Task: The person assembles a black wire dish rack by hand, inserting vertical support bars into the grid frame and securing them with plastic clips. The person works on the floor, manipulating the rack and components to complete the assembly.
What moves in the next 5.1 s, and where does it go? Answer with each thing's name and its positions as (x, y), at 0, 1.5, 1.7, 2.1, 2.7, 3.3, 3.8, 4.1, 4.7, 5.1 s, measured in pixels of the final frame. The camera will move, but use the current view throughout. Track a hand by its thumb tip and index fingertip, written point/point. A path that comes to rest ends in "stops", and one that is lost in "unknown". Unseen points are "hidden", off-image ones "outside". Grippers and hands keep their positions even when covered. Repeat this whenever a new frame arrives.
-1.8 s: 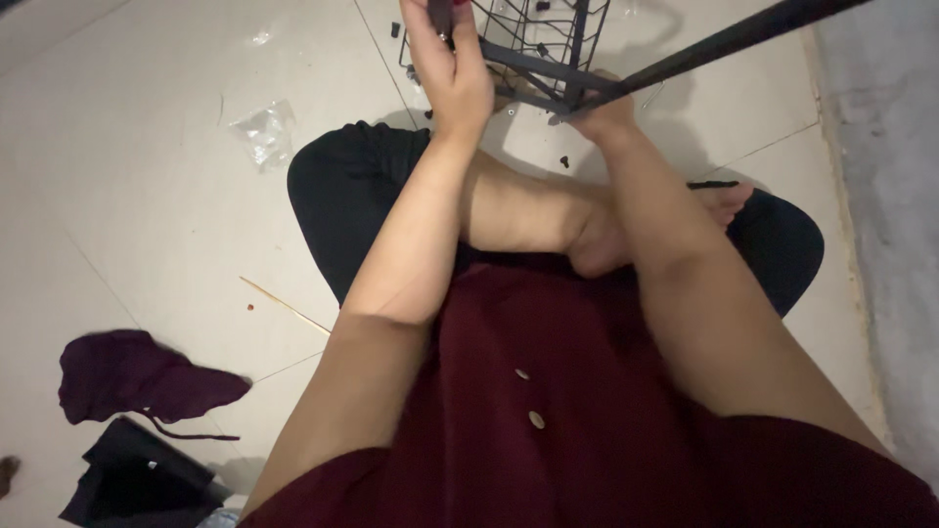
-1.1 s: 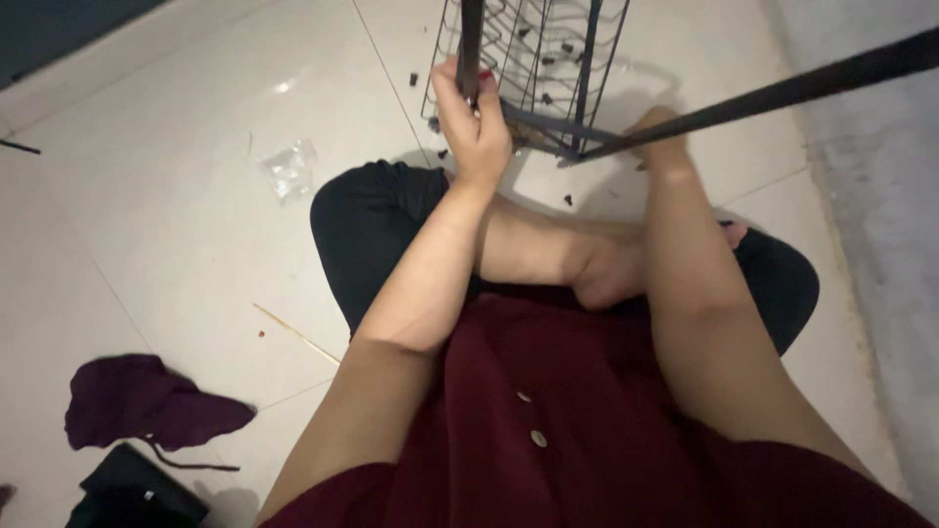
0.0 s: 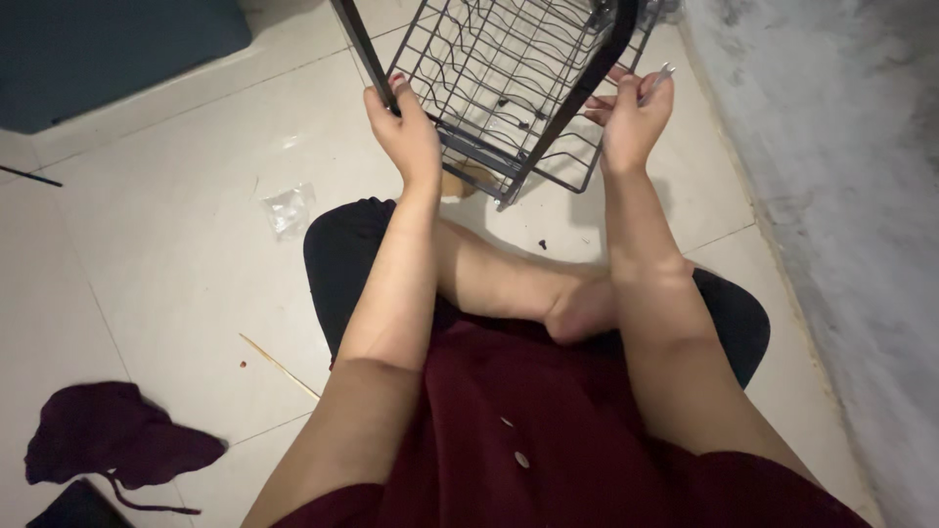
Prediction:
black wire dish rack: (506, 85) (579, 130) (572, 140) (565, 134) (559, 133) (546, 131) (535, 117) (531, 115) (558, 102) (538, 114)
small silver wrench: (665, 70) (652, 175) (642, 175) (622, 176) hidden hidden hidden (500, 64) (418, 51) (415, 58)
left hand: (399, 82)/(401, 88) (432, 116)/(438, 88) (423, 121)/(425, 121) (401, 84)/(398, 98) (411, 98)/(391, 45) (392, 55)/(380, 64) (397, 44)/(384, 57) (390, 50)/(371, 47) (399, 48)/(367, 21) (399, 62)/(369, 15)
right hand: (632, 74)/(642, 85) (600, 173)/(625, 182) (594, 182)/(608, 184) (585, 173)/(598, 173) (599, 208)/(622, 212) (589, 205)/(599, 214) (601, 233)/(606, 262) (477, 76)/(488, 69) (397, 47)/(400, 32) (400, 42)/(395, 23)

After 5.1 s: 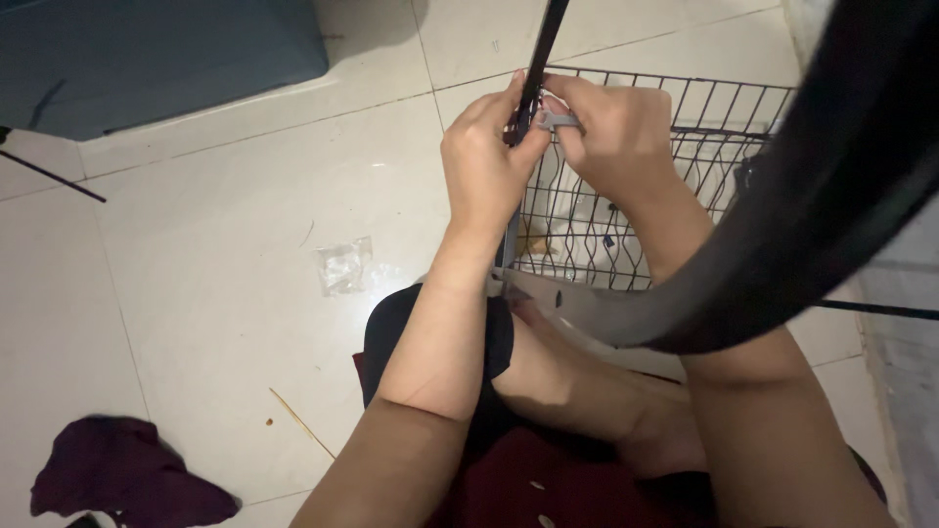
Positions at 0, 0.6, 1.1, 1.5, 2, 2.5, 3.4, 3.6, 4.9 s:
black wire dish rack: (675, 198) (695, 195) (694, 195) (684, 187) (684, 184) (691, 187) (694, 189) (695, 189) (667, 256)
small silver wrench: (558, 119) (605, 82) (594, 141) (558, 111) (554, 97) hidden hidden hidden (704, 308)
left hand: (538, 119)/(522, 70) (554, 107)/(534, 64) (546, 113)/(530, 70) (544, 113)/(529, 70) (548, 110)/(530, 66) (548, 112)/(531, 68) (553, 113)/(535, 67) (549, 114)/(533, 69) (480, 159)/(482, 160)
right hand: (547, 101)/(547, 82) (575, 110)/(586, 82) (575, 131)/(581, 123) (569, 111)/(572, 107) (560, 89)/(565, 85) (570, 40)/(566, 46) (555, 93)/(565, 94) (553, 79)/(559, 79) (716, 311)/(703, 300)

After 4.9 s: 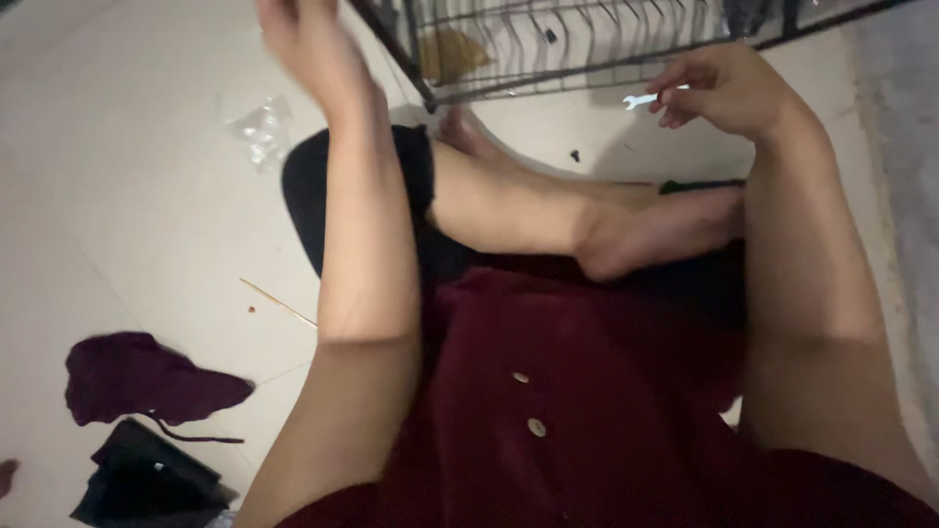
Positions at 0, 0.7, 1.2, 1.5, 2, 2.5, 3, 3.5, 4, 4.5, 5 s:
small silver wrench: (646, 100) (652, 136) (653, 141) (656, 151) (664, 140) (672, 129) stops
small silver screw: hidden hidden hidden hidden hidden hidden (686, 86) (634, 106) (629, 68) (496, 90) (475, 59)
left hand: outside (597, 161)/(608, 153) (606, 143)/(615, 128) (550, 138)/(551, 137) (515, 100)/(521, 102) (519, 98)/(536, 90) (616, 92)/(634, 81) (628, 89)/(642, 75) (600, 90)/(612, 79) (494, 80)/(488, 79) (462, 58)/(469, 61)
right hand: (667, 101)/(653, 92) (657, 133)/(652, 126) (649, 127)/(664, 118) (656, 149)/(652, 142) (586, 130)/(573, 128) (637, 75)/(637, 62) (688, 81)/(705, 75) (633, 99)/(647, 101) (639, 68)/(637, 69) (501, 96)/(505, 85) (515, 109)/(510, 105)

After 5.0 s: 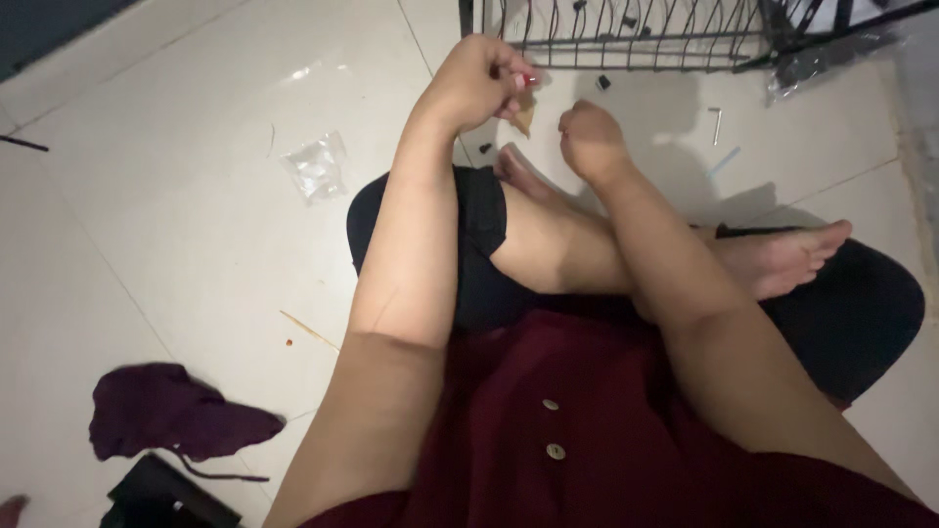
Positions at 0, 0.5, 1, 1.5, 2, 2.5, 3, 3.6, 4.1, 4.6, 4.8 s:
black wire dish rack: (631, 29) (631, 29) (631, 29) (631, 29) (631, 29) outside outside (605, 20) (589, 36) (620, 42) (624, 48)
small silver screw: (538, 79) (478, 6) (517, 43) (493, 34) outside outside outside (507, 33) (520, 33) (530, 32) (551, 44)
left hand: (525, 76)/(532, 80) (471, 10)/(483, 0) (509, 44)/(514, 39) (486, 34)/(493, 24) outside outside outside (499, 38)/(506, 24) (514, 34)/(517, 22) (522, 39)/(525, 17) (543, 51)/(555, 35)
right hand: (563, 132)/(559, 129) (564, 145)/(564, 134) (570, 133)/(568, 122) (569, 140)/(567, 135) (563, 72)/(545, 80) (593, 37)/(573, 39) (675, 20)/(654, 40) (673, 28)/outside (708, 21)/outside outside/(755, 31) outside/(751, 41)

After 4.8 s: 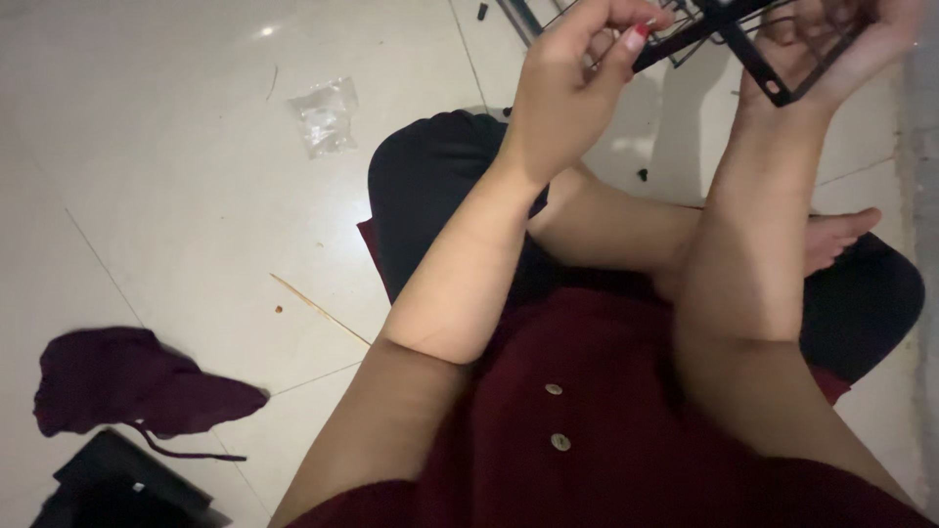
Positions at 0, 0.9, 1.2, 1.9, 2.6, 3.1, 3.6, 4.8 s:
black wire dish rack: (704, 29) (729, 53) (698, 58) (743, 66) (779, 36) (770, 36) (755, 42) (759, 50)
small silver screw: (650, 26) (676, 32) (662, 29) (636, 5) outside outside outside outside
left hand: (639, 34)/(657, 15) (667, 40)/(680, 30) (659, 41)/(670, 32) outside outside (611, 1)/outside (619, 0)/outside outside
right hand: outside/(848, 31) (832, 72)/(800, 117) (764, 166)/(735, 201) (863, 16)/(823, 69) (859, 4)/(875, 10) (843, 18)/outside (845, 17)/(869, 14) (821, 50)/outside

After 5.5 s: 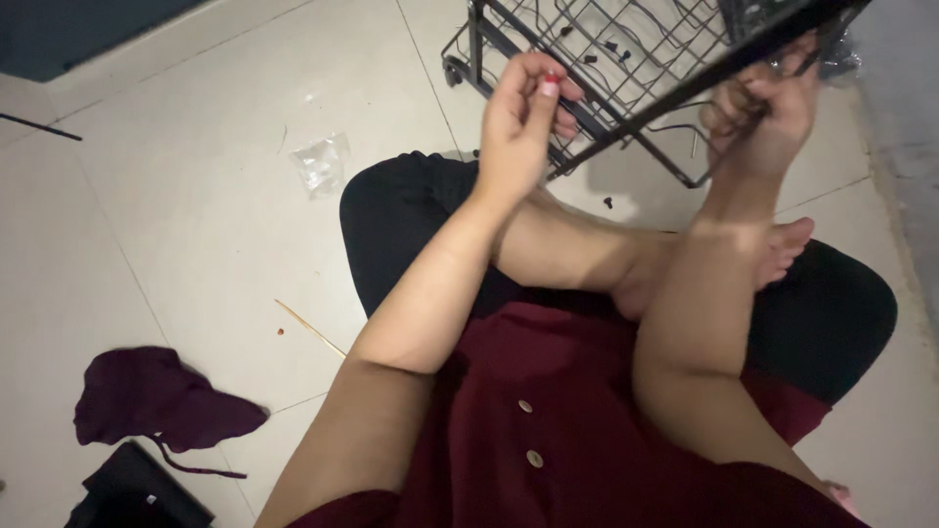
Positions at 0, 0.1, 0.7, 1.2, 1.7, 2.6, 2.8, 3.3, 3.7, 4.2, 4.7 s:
black wire dish rack: (646, 73) (644, 87) (608, 119) (615, 118) (617, 120) (654, 85) (664, 76) (673, 50) stops
small silver screw: (552, 76) (563, 99) (583, 168) (587, 171) (590, 173) (496, 56) (505, 51) (511, 42) (510, 44) (515, 39) (517, 42)
left hand: (553, 80)/(562, 72) (563, 108)/(572, 99) (580, 173)/(589, 167) (584, 179)/(595, 171) (587, 180)/(598, 172) (496, 53)/(507, 43) (506, 54)/(522, 48) (511, 44)/(526, 39) (508, 49)/(523, 47) (518, 45)/(530, 42) (520, 47)/(531, 45)
right hand: (763, 84)/(782, 55) (775, 86)/(787, 51) (756, 71)/(757, 104) (775, 59)/(768, 95) (761, 81)/(777, 82) (811, 81)/(821, 47) (810, 81)/(815, 45) (825, 65)/(828, 25) (840, 48)/(839, 6) (850, 41)/(847, 4) (852, 45)/outside

